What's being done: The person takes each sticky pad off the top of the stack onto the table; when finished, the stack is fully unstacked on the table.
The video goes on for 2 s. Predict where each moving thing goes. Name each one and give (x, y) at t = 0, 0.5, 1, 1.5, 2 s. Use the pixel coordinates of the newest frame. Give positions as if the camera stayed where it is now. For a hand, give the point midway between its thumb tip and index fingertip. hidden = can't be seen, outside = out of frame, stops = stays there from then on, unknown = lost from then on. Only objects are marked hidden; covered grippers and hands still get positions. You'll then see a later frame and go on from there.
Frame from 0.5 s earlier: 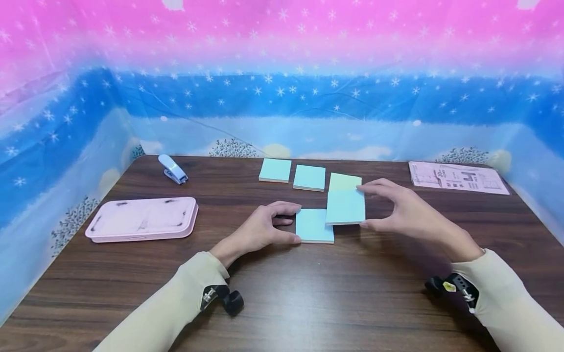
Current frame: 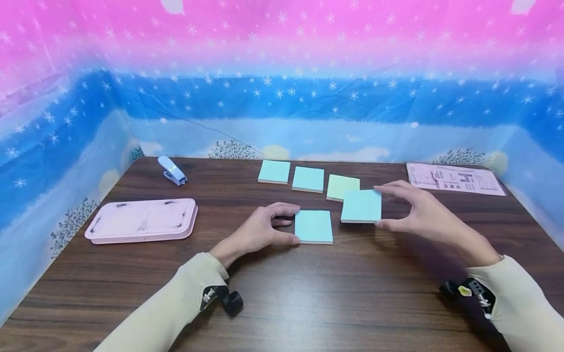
light blue sticky pad: (361, 206) (376, 202) (380, 204) stops
right hand: (366, 205) (380, 201) (383, 203) (383, 204) (383, 209)

